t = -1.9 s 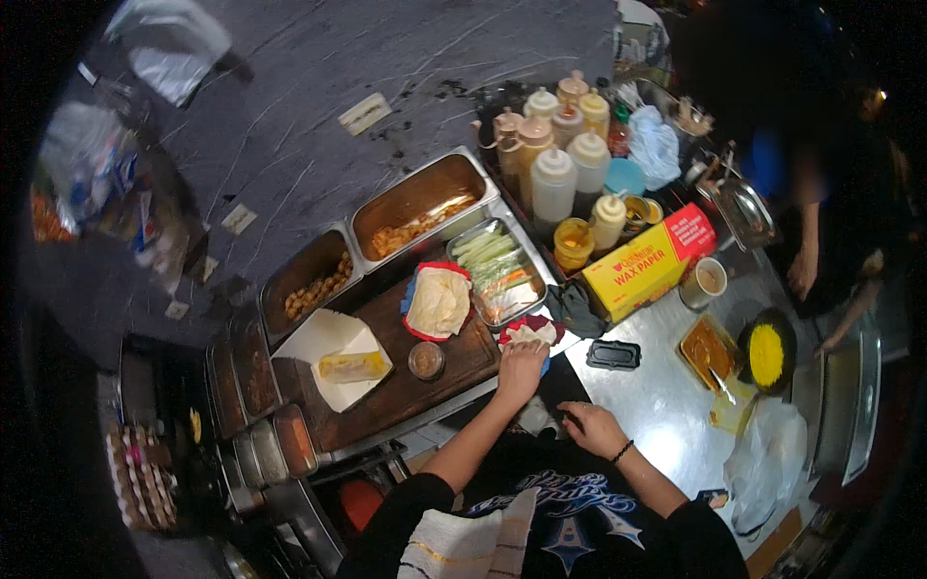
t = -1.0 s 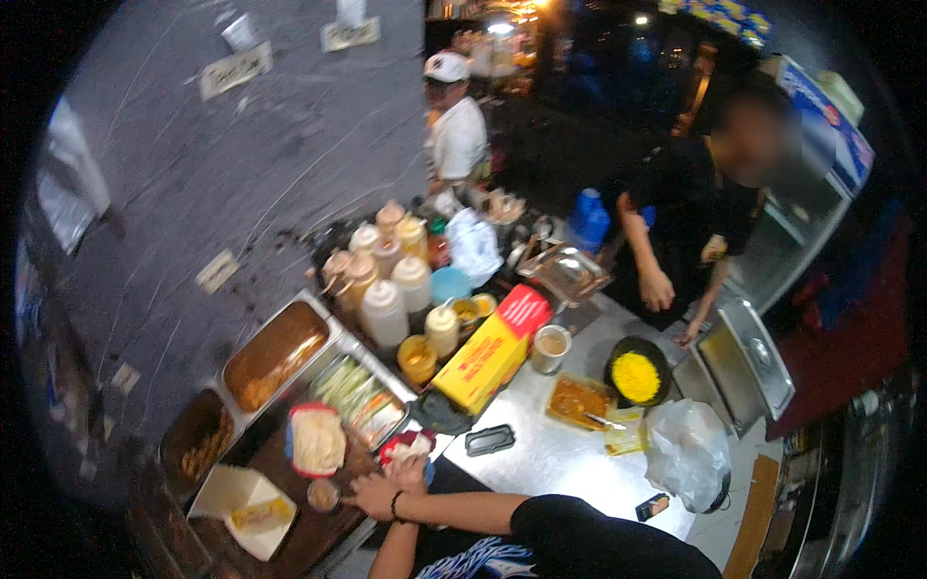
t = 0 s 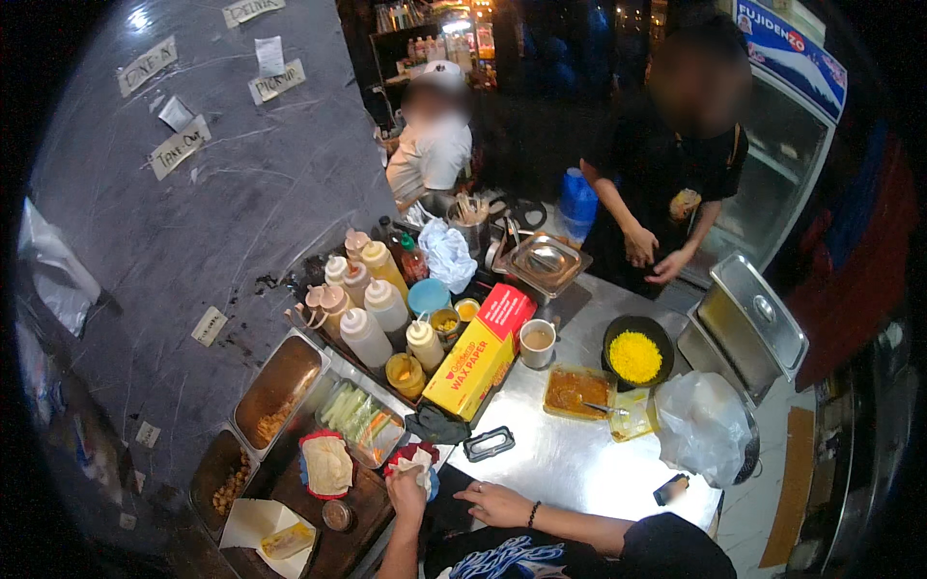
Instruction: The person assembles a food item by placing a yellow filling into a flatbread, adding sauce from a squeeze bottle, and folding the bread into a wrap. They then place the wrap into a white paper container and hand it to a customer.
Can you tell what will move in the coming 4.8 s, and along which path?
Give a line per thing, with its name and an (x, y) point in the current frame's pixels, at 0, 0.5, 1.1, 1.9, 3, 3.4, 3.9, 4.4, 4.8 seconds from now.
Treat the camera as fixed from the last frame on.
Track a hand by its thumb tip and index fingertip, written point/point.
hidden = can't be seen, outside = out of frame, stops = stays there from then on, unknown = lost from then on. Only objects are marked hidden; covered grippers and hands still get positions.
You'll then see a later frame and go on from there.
lidded cup of brown sauce: (338, 517) (338, 517) (338, 517) (338, 517) (338, 517) (341, 515) (341, 476) (344, 329) (402, 302)
left hand: (416, 481)/(420, 468) (412, 481)/(415, 466) (417, 475)/(419, 465) (409, 476)/(409, 464) (408, 537)/(391, 522) (371, 521)/(340, 506) (356, 493)/(350, 452) (385, 356)/(354, 267) (433, 336)/(405, 246)
right hand: (472, 512)/(456, 495) (474, 522)/(456, 508) (475, 515)/(459, 501) (464, 529)/(452, 515) (469, 533)/(455, 522) (466, 536)/(451, 524) (474, 519)/(461, 503) (484, 515)/(472, 497) (488, 502)/(480, 483)

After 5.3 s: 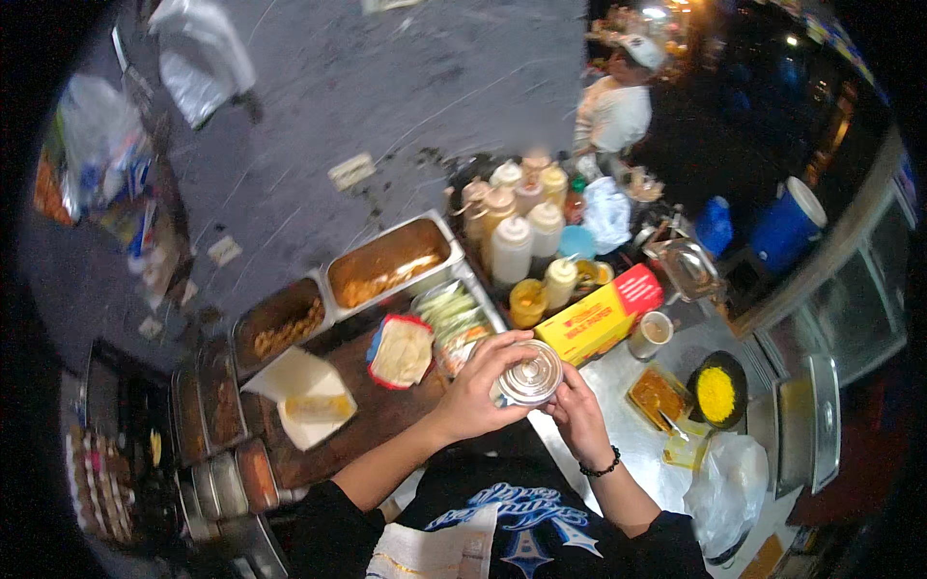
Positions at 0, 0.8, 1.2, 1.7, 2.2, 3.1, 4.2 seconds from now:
lidded cup of brown sauce: (529, 373) (623, 283) (622, 384) (560, 439) (563, 441) (607, 444) (607, 444)
clear plastic sauce cup: hidden hidden hidden hidden hidden (729, 231) (400, 394)
left hand: (530, 401)/(533, 351) (515, 372)/(508, 337) (547, 394)/(555, 393) (562, 411)/(560, 420) (563, 424)/(557, 422) (533, 437)/(532, 425) (396, 410)/(386, 368)
right hand: (555, 386)/(544, 360) (642, 304)/(630, 284) (635, 394)/(626, 379) (572, 429)/(563, 427) (579, 420)/(573, 430) (696, 332)/(714, 320) (414, 390)/(402, 378)

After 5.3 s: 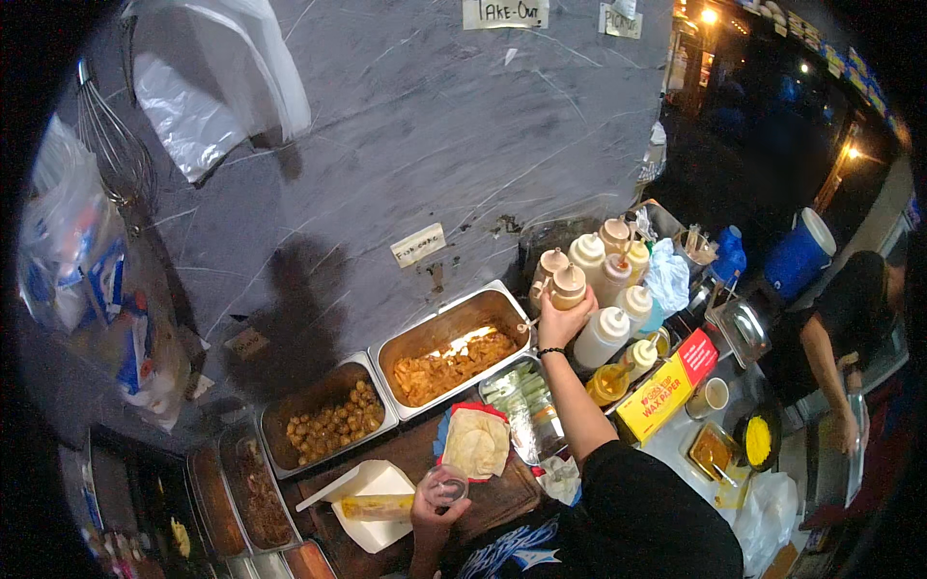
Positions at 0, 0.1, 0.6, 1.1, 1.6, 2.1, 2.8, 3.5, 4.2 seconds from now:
clear plastic sauce cup: (446, 486) (450, 488) (452, 474) (509, 447) (508, 442) (508, 436) (506, 437) (462, 453) (454, 459)
squeeze bottle of creamy yellow sauce: (566, 297) (569, 296) (545, 336) (531, 324) (537, 298) (532, 291) (534, 349) (576, 295) (585, 299)
left hand: (469, 504)/(442, 472) (474, 503)/(445, 472) (473, 503)/(444, 458) (491, 507)/(455, 450) (497, 497)/(461, 444) (495, 490)/(461, 439) (491, 488)/(458, 436) (467, 483)/(434, 437) (465, 484)/(436, 444)
right hand: (549, 294)/(592, 285) (550, 299)/(587, 285) (522, 345)/(552, 307) (522, 371)/(491, 392) (517, 376)/(479, 404) (518, 376)/(478, 391) (533, 387)/(515, 344) (565, 297)/(593, 265) (551, 279)/(573, 263)

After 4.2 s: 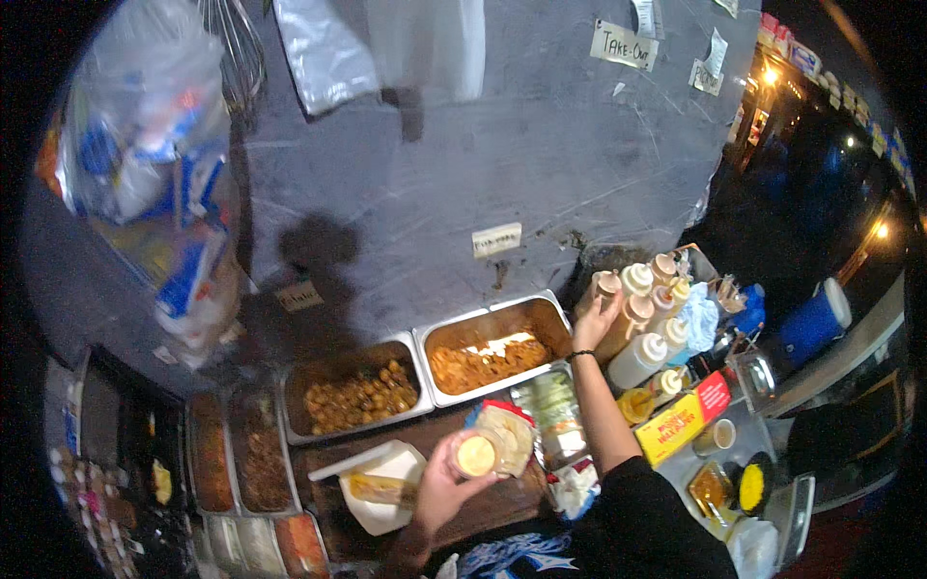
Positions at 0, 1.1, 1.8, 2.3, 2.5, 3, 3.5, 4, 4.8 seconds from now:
clear plastic sauce cup: (474, 455) (494, 449) (495, 464) (496, 442) (493, 457) (484, 496) (471, 499) (472, 486) (488, 488)
squeeze bottle of speckled tan sauce: (598, 297) (553, 312) (554, 298) (555, 326) (576, 293) (590, 288) (593, 305) stops
left hand: (493, 477)/(471, 434) (511, 478)/(488, 423) (514, 494)/(486, 432) (514, 473)/(485, 414) (514, 478)/(488, 436) (491, 509)/(479, 480) (481, 512)/(457, 479) (485, 504)/(444, 479) (478, 494)/(470, 475)
right hand: (594, 298)/(616, 287) (547, 327)/(550, 304) (542, 341)/(526, 354) (546, 353)/(550, 306) (564, 303)/(586, 267) (565, 282)/(602, 269) (572, 529)/(576, 508) (650, 419)/(662, 397) (483, 505)/(498, 480)

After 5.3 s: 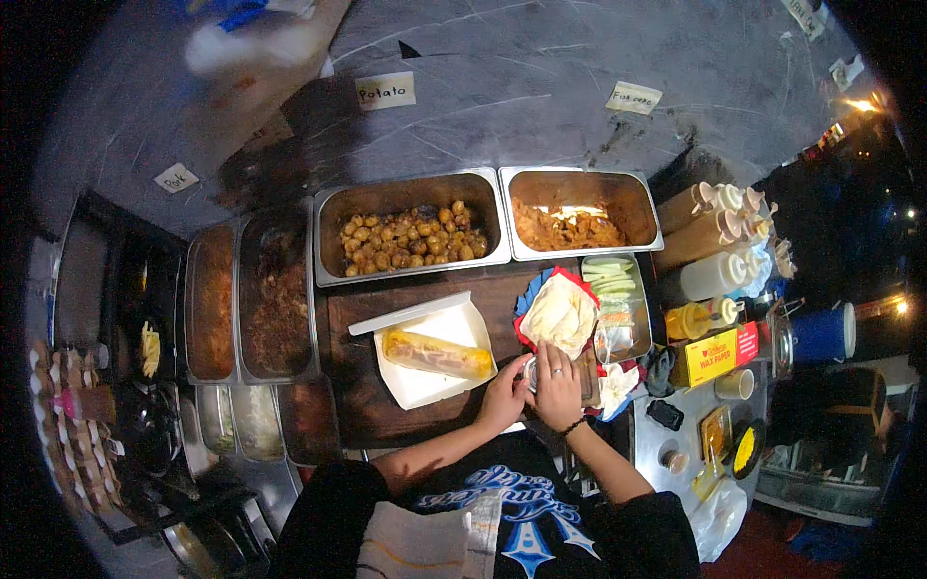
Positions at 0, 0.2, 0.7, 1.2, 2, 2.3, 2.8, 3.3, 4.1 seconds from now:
clear plastic sauce cup: (535, 376) (534, 376) (537, 386) (533, 386) (537, 388) (542, 399) (488, 342) (468, 327) (456, 330)
clear plastic cup lid: (535, 373) (535, 373) (537, 384) (534, 383) (536, 385) (541, 396) (487, 339) (467, 324) (455, 328)
left hand: (527, 381)/(527, 356) (527, 378)/(525, 357) (526, 365)/(523, 368) (528, 370)/(527, 368) (535, 382)/(532, 369) (528, 393)/(527, 378) (449, 367)/(452, 341) (449, 373)/(453, 346) (430, 379)/(429, 334)
right hand: (522, 384)/(542, 342) (529, 391)/(534, 350) (530, 395)/(538, 359) (527, 396)/(541, 360) (529, 404)/(537, 365) (551, 394)/(556, 383) (505, 337)/(513, 334) (481, 314)/(491, 309) (470, 368)/(487, 341)

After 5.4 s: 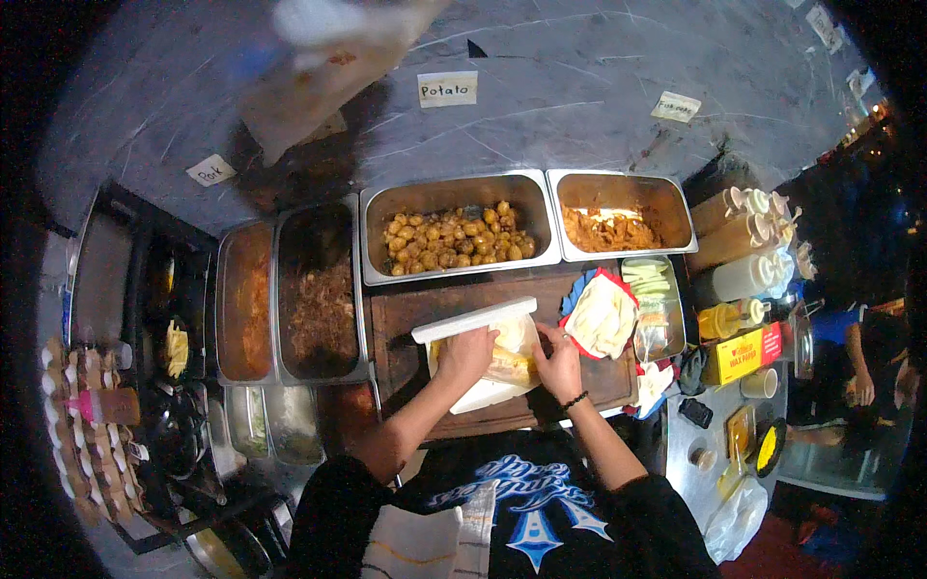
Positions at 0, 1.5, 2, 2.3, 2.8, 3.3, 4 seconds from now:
left hand: (499, 337)/(484, 322) (497, 379)/(442, 343) (502, 401)/(487, 355) (495, 399)/(488, 364) (494, 393)/(490, 357) (492, 394)/(444, 355) (468, 404)/(437, 375)
right hand: (537, 344)/(539, 324) (531, 351)/(534, 331) (537, 366)/(535, 352) (530, 391)/(523, 371) (545, 305)/(539, 285) (532, 371)/(528, 350) (530, 381)/(534, 362)

